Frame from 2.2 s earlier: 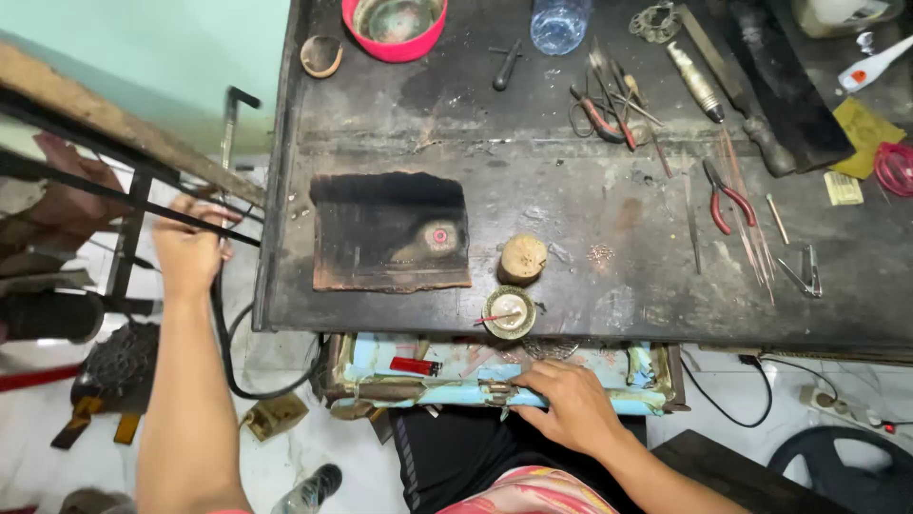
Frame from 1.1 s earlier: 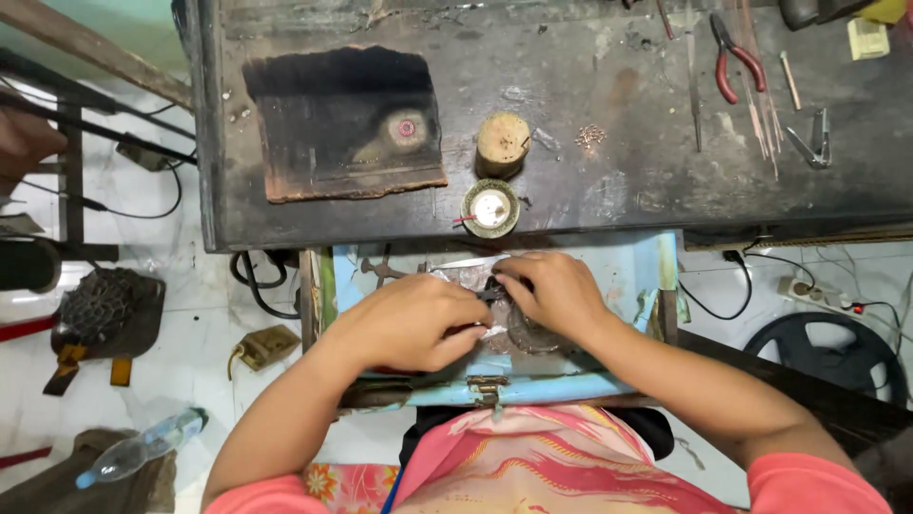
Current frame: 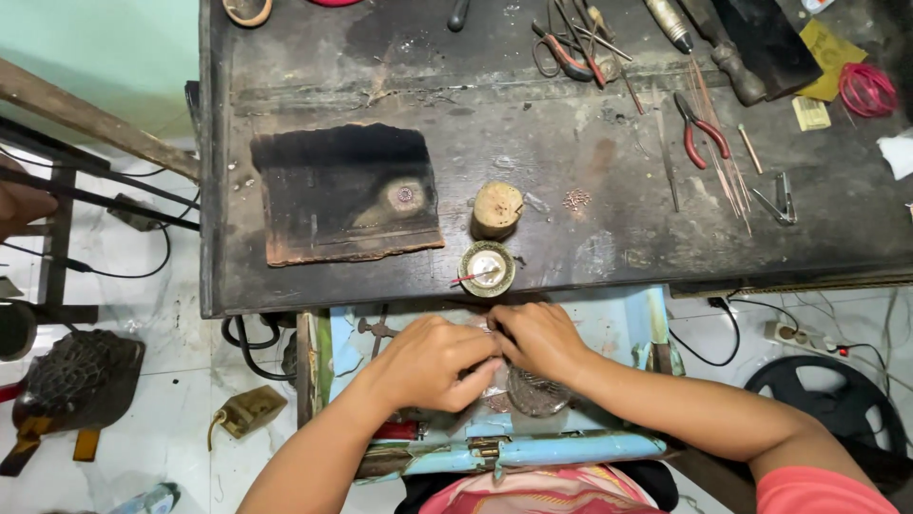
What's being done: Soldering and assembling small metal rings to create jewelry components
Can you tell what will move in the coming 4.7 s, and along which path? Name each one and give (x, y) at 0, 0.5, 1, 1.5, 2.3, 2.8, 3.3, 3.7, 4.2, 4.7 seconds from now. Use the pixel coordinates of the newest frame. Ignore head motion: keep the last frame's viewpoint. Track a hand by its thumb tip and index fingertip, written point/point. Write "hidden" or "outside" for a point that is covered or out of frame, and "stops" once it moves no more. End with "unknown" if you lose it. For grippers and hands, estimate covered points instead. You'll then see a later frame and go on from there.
metal tweezers: (492, 326) (521, 330) (393, 242) (376, 210) (377, 207) (375, 207) (367, 224) (507, 254) (584, 271) (580, 272)
small beaded copper ring ornament: (405, 194) (405, 194) (405, 194) (405, 194) (401, 196) (401, 194) (406, 196) (457, 209) (537, 230) (539, 236)
left hand: (496, 363)/(477, 368) (516, 369)/(493, 359) (394, 255)/(415, 238) (355, 213)/(362, 209) (355, 213)/(363, 211) (355, 210)/(361, 208) (377, 228)/(383, 221) (508, 257)/(517, 261) (590, 283)/(580, 284) (584, 284)/(573, 287)
right hand: (496, 335)/(499, 328) (549, 354)/(553, 350) (487, 325)/(487, 313) (526, 289)/(524, 284) (531, 284)/(529, 281) (530, 284)/(530, 279) (540, 271)/(538, 266) (574, 242)/(575, 240) stops

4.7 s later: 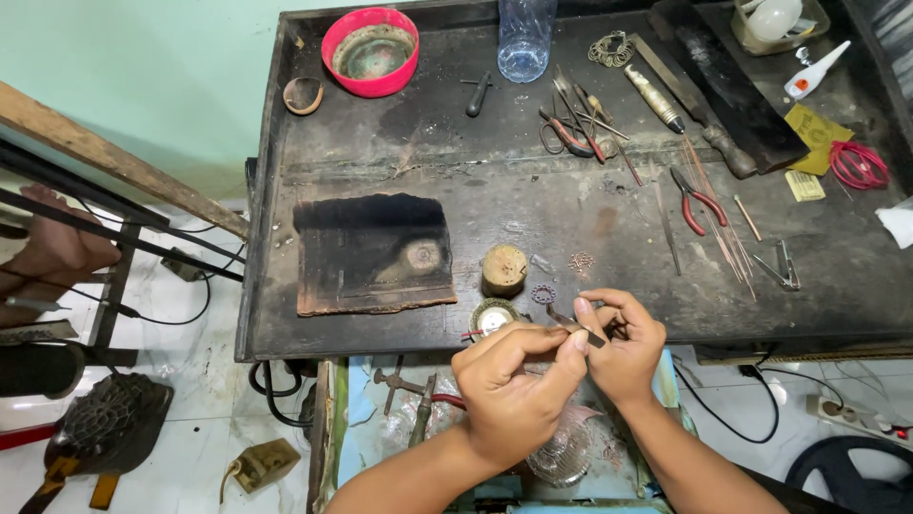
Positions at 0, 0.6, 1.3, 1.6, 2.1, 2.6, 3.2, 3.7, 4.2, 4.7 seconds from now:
metal tweezers: (575, 327) (573, 343) (563, 356) (553, 353) (546, 335) (430, 308) (445, 336) (462, 329) (470, 334) (513, 344)
small beaded copper ring ornament: (542, 294) (535, 267) (536, 261) (537, 257) (515, 251) (428, 251) (455, 288) (478, 297) (488, 303) (535, 324)
small green flux cup with red brush: (495, 317) (495, 317) (495, 317) (495, 317) (495, 321) (495, 326) (542, 318) (573, 203) stops
left hand: (578, 338)/(568, 340) (574, 353)/(568, 365) (559, 362)/(574, 362) (551, 359)/(566, 365) (543, 343)/(557, 345) (428, 315)/(438, 307) (439, 341)/(449, 339) (455, 343)/(461, 346) (461, 347)/(465, 353) (500, 354)/(511, 351)
right hand: (580, 302)/(583, 301) (583, 302)/(582, 305) (584, 302)/(585, 303) (583, 304)/(585, 304) (580, 307)/(580, 303) (486, 357)/(504, 307) (527, 345)/(554, 299) (555, 225)/(590, 187) (600, 208)/(623, 185) (685, 238)/(697, 227)

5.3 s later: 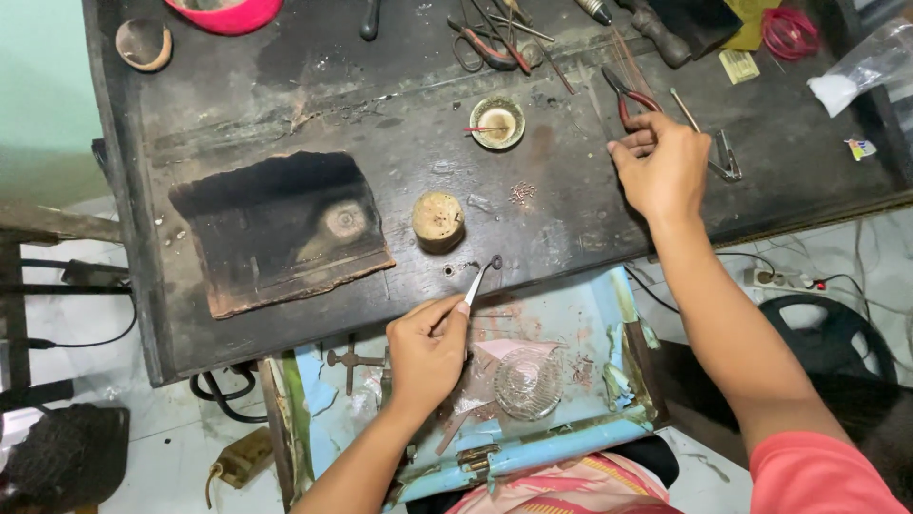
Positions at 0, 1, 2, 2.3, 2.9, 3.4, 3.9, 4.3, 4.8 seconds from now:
metal tweezers: (472, 290) (458, 294) (468, 290) (470, 293) (473, 286) (498, 274) (483, 291) (457, 290) (467, 280)
long thin metal file: (611, 146) (537, 194) (534, 198) (535, 199) (546, 200) (607, 183) (606, 173) (574, 184) (580, 168)
left hand: (459, 308)/(470, 296) (454, 308)/(455, 302) (466, 304)/(464, 299) (468, 311)/(465, 302) (472, 302)/(467, 291) (495, 293)/(488, 284) (478, 308)/(471, 299) (453, 302)/(452, 294) (459, 293)/(459, 289)
right hand: (618, 148)/(626, 128) (524, 240)/(532, 203) (521, 240)/(526, 216) (520, 240)/(525, 218) (526, 239)/(533, 216) (556, 225)/(568, 202) (548, 232)/(561, 209) (540, 241)/(550, 218) (581, 216)/(589, 191)

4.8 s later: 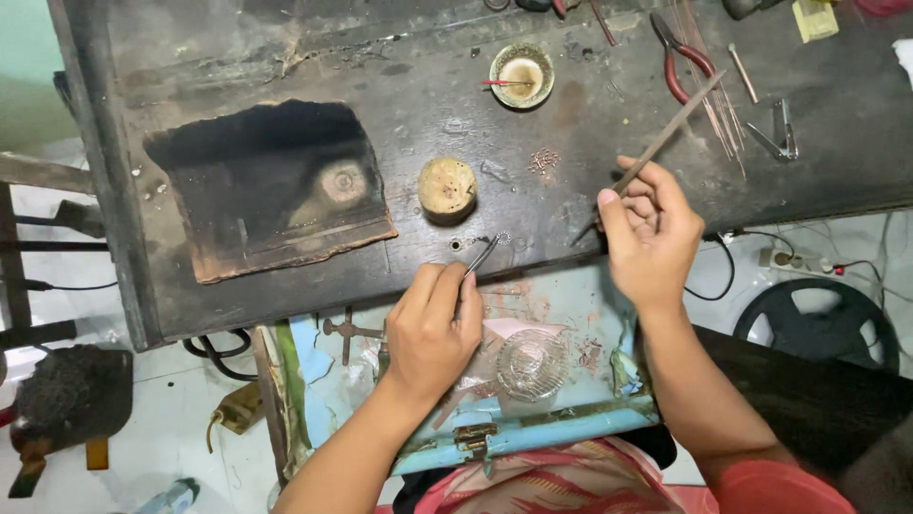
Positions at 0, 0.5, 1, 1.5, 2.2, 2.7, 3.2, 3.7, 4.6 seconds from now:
metal tweezers: (478, 260) (458, 299) (439, 304) (452, 263) (455, 255) (455, 253) outside outside outside
small beaded copper ring ornament: (504, 237) (504, 237) (504, 237) (484, 243) (483, 235) (482, 232) outside outside outside
long thin metal file: (649, 154) (659, 179) stops
left hand: (469, 274)/(469, 269) (444, 340)/(431, 320) (429, 345)/(413, 326) (437, 283)/(440, 278) (441, 277)/(443, 270) (441, 274)/(442, 268) outside/(216, 4) outside outside
right hand: (610, 193)/(622, 165) (653, 208)/(666, 178) (664, 192)/(688, 157) (576, 180)/(590, 171) (581, 177)/(594, 169) (585, 174)/(597, 165) (600, 164)/(590, 163) (593, 166)/(587, 166) (592, 167)/(585, 171)

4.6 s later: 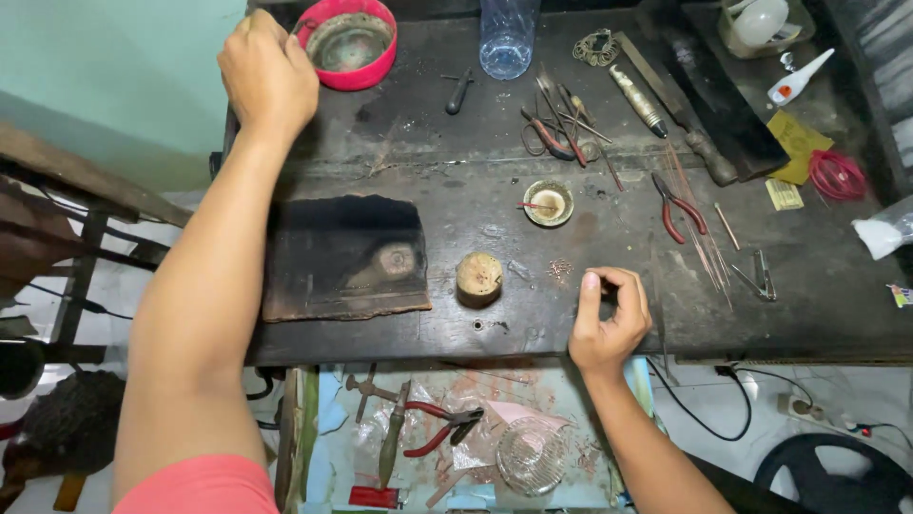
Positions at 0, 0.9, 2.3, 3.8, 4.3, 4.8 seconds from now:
metal tweezers: (294, 31) (477, 364) (407, 328) stops
small beaded copper ring ornament: (311, 23) (508, 340) (492, 361) (491, 369) (492, 369) (542, 340)
left hand: (289, 41)/(281, 50) (458, 390)/(449, 388) (453, 400)/(477, 339) (455, 412)/(480, 362) (455, 411)/(482, 361) (457, 402)/(480, 349)
right hand: (596, 277)/(590, 279) (512, 354)/(519, 323) (483, 374)/(504, 353) (485, 378)/(495, 362) (487, 381)/(501, 363) (544, 351)/(540, 331)

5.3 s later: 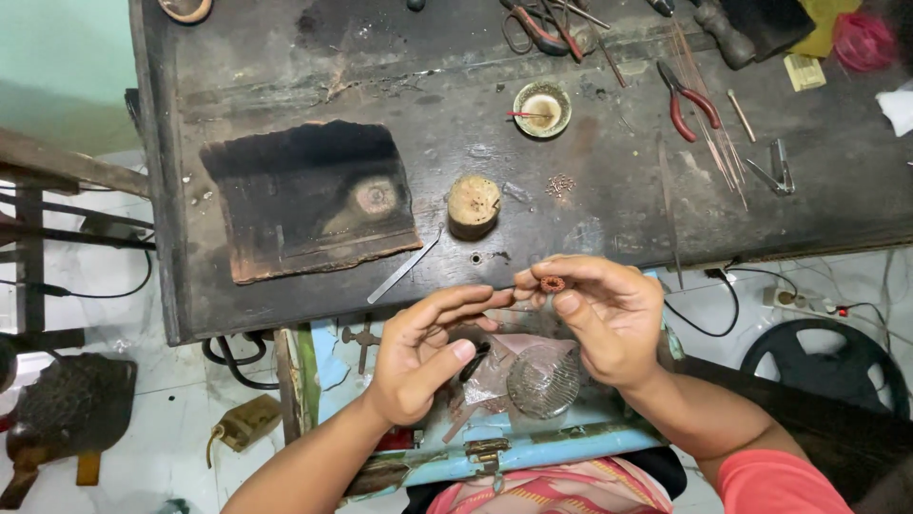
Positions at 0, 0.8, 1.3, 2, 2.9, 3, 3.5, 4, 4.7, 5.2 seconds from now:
small beaded copper ring ornament: (552, 284) (494, 314) (488, 317) (484, 324) (491, 294) (491, 292) (493, 302) (495, 304) (496, 305) (498, 289)
left hand: (473, 344)/(488, 295) (480, 319)/(478, 316) (473, 317)/(473, 312) (477, 319)/(475, 314) (460, 319)/(462, 307) (458, 318)/(461, 304) (456, 314)/(461, 307) (461, 318)/(463, 311) (461, 318)/(470, 311) (457, 310)/(461, 301)
right hand: (560, 296)/(542, 272) (491, 328)/(497, 303) (483, 323)/(496, 313) (488, 327)/(500, 308) (486, 302)/(497, 297) (489, 301)/(501, 289) (484, 315)/(490, 286) (481, 315)/(491, 291) (480, 315)/(495, 299) (487, 299)/(497, 282)

